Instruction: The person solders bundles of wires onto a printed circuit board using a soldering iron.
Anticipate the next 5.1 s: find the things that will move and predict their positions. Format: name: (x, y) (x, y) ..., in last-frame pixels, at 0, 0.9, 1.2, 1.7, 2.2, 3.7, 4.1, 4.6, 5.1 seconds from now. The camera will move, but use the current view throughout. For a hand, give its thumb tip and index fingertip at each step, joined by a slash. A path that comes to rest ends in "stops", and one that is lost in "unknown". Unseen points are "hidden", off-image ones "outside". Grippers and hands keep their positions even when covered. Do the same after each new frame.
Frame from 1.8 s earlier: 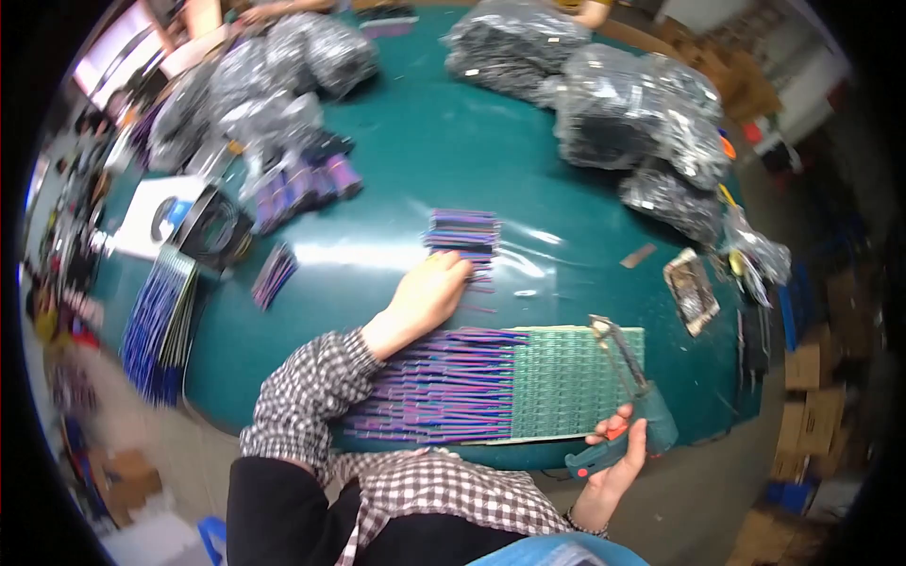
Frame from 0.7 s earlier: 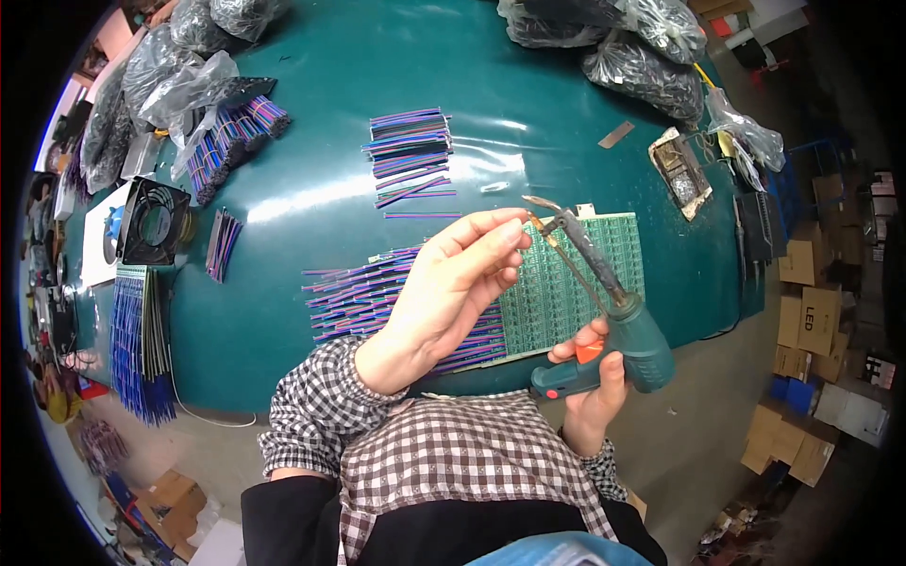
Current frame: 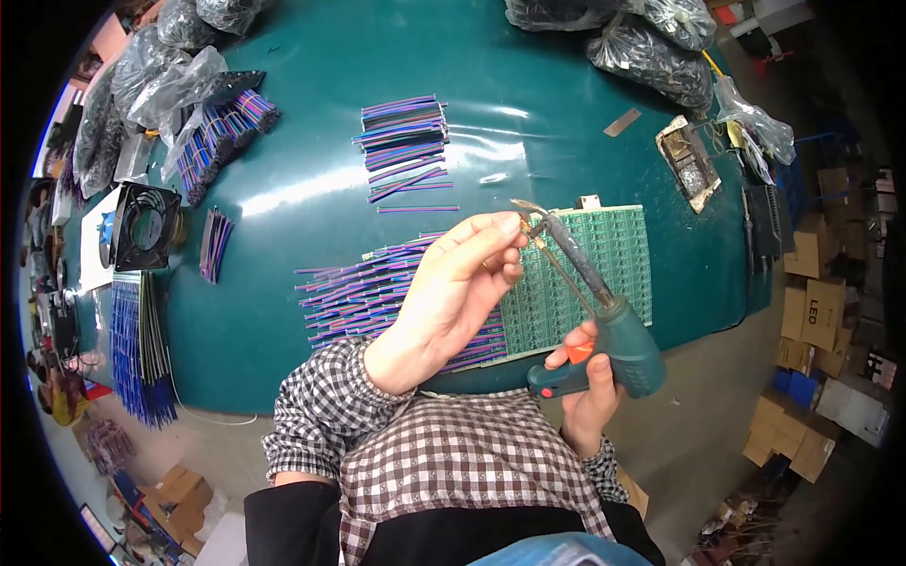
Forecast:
teal soldering gun: (614, 316) (645, 300) (651, 301) (655, 311) (652, 321) (611, 340) (608, 340) (605, 339) (616, 341)
multicolored ribbon wire: (418, 209) (448, 207) (450, 210) (475, 250) (485, 255) stops
left hand: (506, 220)/(519, 221) (435, 210)/(428, 201) (442, 215)/(434, 205) (487, 260)/(489, 245) (485, 278)/(500, 250) stops
right hand: (598, 359)/(587, 321) (638, 331)/(620, 307) (647, 332)/(628, 313) (648, 347)/(630, 323) (645, 353)/(628, 331) (593, 379)/(595, 348) (585, 378)/(591, 348) (583, 376)/(592, 348) (594, 379)/(599, 349)

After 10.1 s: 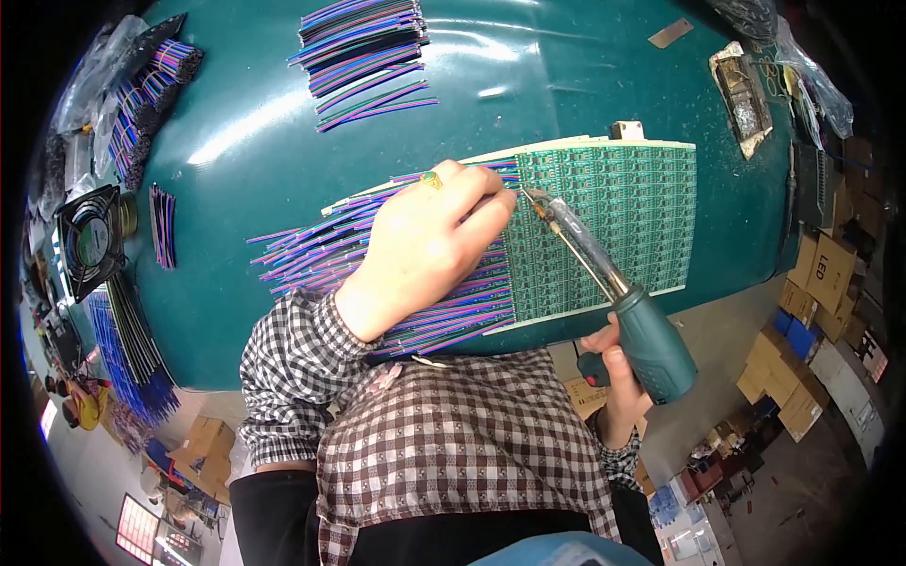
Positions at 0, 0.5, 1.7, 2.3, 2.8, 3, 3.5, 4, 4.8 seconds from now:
teal soldering gun: (631, 304) (630, 304) (636, 311) (632, 309) (634, 311) (638, 311) (689, 300) (693, 279) (694, 278)
multicolored ribbon wire: hidden (482, 203) (482, 206) (484, 207) (485, 207) (486, 208) (465, 186) hidden hidden
multicolored ribbon wire: (381, 112) (381, 112) (381, 112) (381, 112) (381, 112) (381, 112) (381, 112) (402, 121) (299, 62)
right hand: (603, 349)/(613, 311) (602, 347)/(612, 311) (605, 356)/(613, 316) (600, 354)/(610, 315) (602, 355)/(612, 317) (607, 356)/(617, 317) (669, 345)/(658, 303) (675, 326)/(666, 289) (679, 313)/(664, 282)

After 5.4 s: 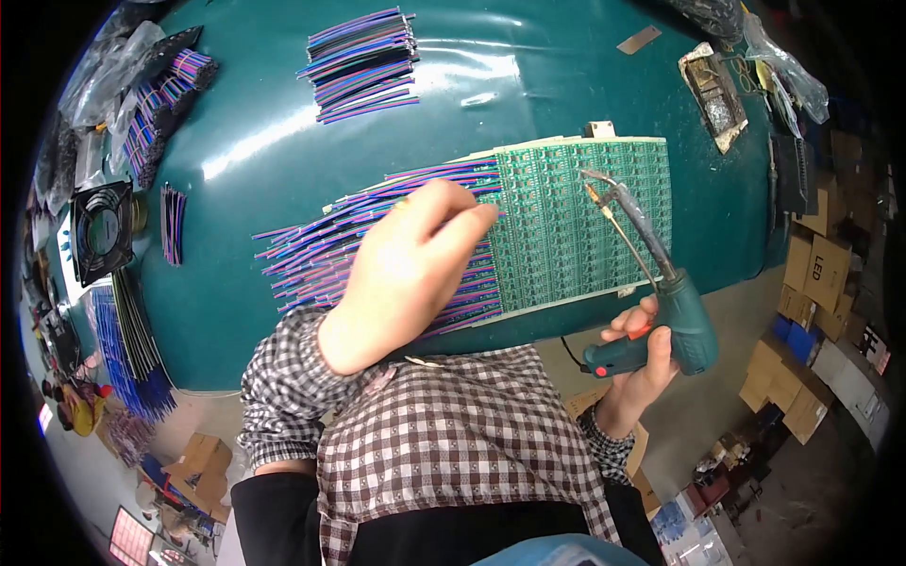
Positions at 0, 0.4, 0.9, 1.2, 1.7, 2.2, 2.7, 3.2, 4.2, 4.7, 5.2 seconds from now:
teal soldering gun: (674, 287) (665, 298) (622, 315) (614, 314) (610, 311) (619, 308) (622, 309) (617, 311) stops
left hand: (464, 234)/(488, 213) (481, 231)/(494, 210) (473, 224)/(492, 208) (473, 226)/(493, 207) (482, 226)/(493, 209) (481, 227)/(492, 210) (487, 222)/(493, 214) (481, 229)/(493, 211) stops
right hand: (664, 329)/(650, 296) (651, 340)/(641, 302) (591, 361)/(599, 327) (574, 360)/(600, 323) (566, 360)/(597, 320) (586, 352)/(599, 314) stops

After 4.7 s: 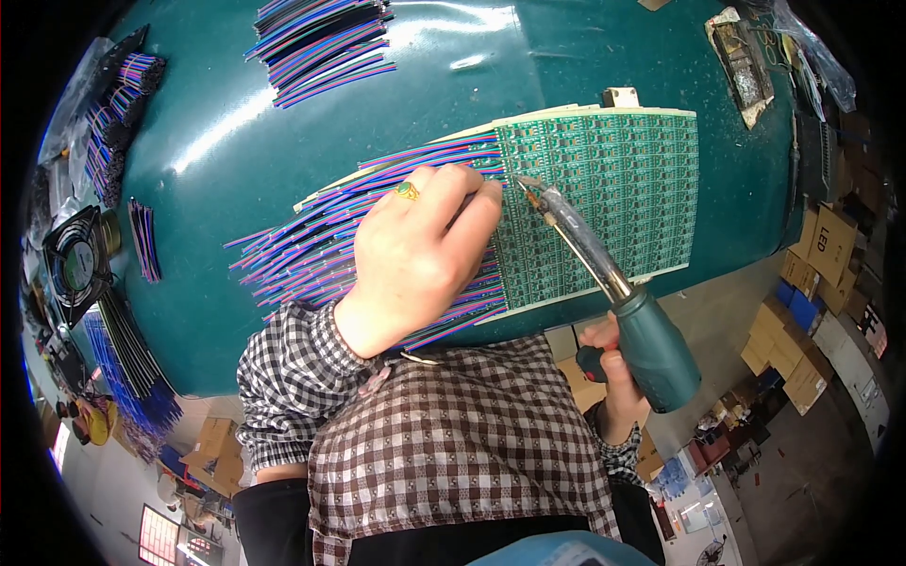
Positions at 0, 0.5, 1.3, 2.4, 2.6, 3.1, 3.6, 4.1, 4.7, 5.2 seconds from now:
teal soldering gun: (633, 303) (627, 302) (632, 303) (622, 302) (622, 303) (648, 296) (691, 274) (689, 278) (691, 279) (683, 291)
multicolored ribbon wire: hidden hidden hidden hidden hidden hidden (365, 110) (363, 109) (322, 138) (473, 217)
multicolored ribbon wire: hidden hidden hidden hidden hidden hidden (357, 104) (334, 100) stops
left hand: (480, 213)/(491, 195) (481, 215)/(493, 194) (483, 213)/(492, 196) (474, 206)/(493, 191) (474, 207)/(493, 192) (471, 209)/(489, 192) (347, 117)/(337, 112) (378, 111)/(365, 101) (378, 135)/(371, 128) (481, 233)/(501, 200)
right hand: (601, 352)/(614, 305) (598, 354)/(609, 308) (595, 356)/(609, 306) (590, 355)/(602, 308) (592, 354)/(603, 309) (614, 351)/(619, 302) (672, 320)/(663, 278) (673, 324)/(662, 285) (674, 326)/(662, 285) (667, 341)/(655, 297)

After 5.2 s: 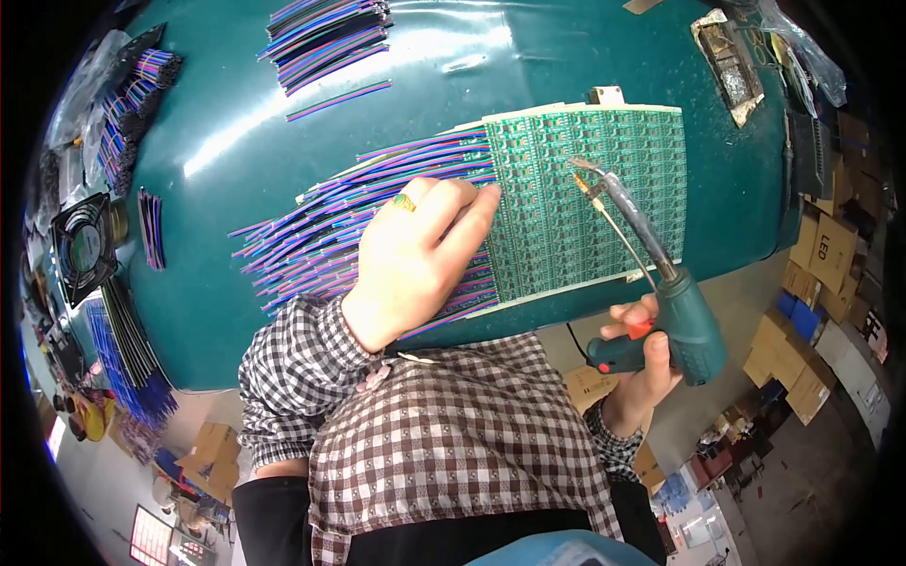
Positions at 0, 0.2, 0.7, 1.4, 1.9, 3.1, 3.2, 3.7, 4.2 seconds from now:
teal soldering gun: (675, 284) (666, 294) (630, 308) (617, 300) (623, 302) stops
right hand: (661, 334)/(648, 293) (650, 343)/(640, 298) (601, 356)/(608, 312) (572, 355)/(608, 312) (598, 351)/(608, 311) (591, 350)/(605, 309) (591, 349)/(604, 308) (595, 353)/(607, 308) (587, 356)/(598, 312)

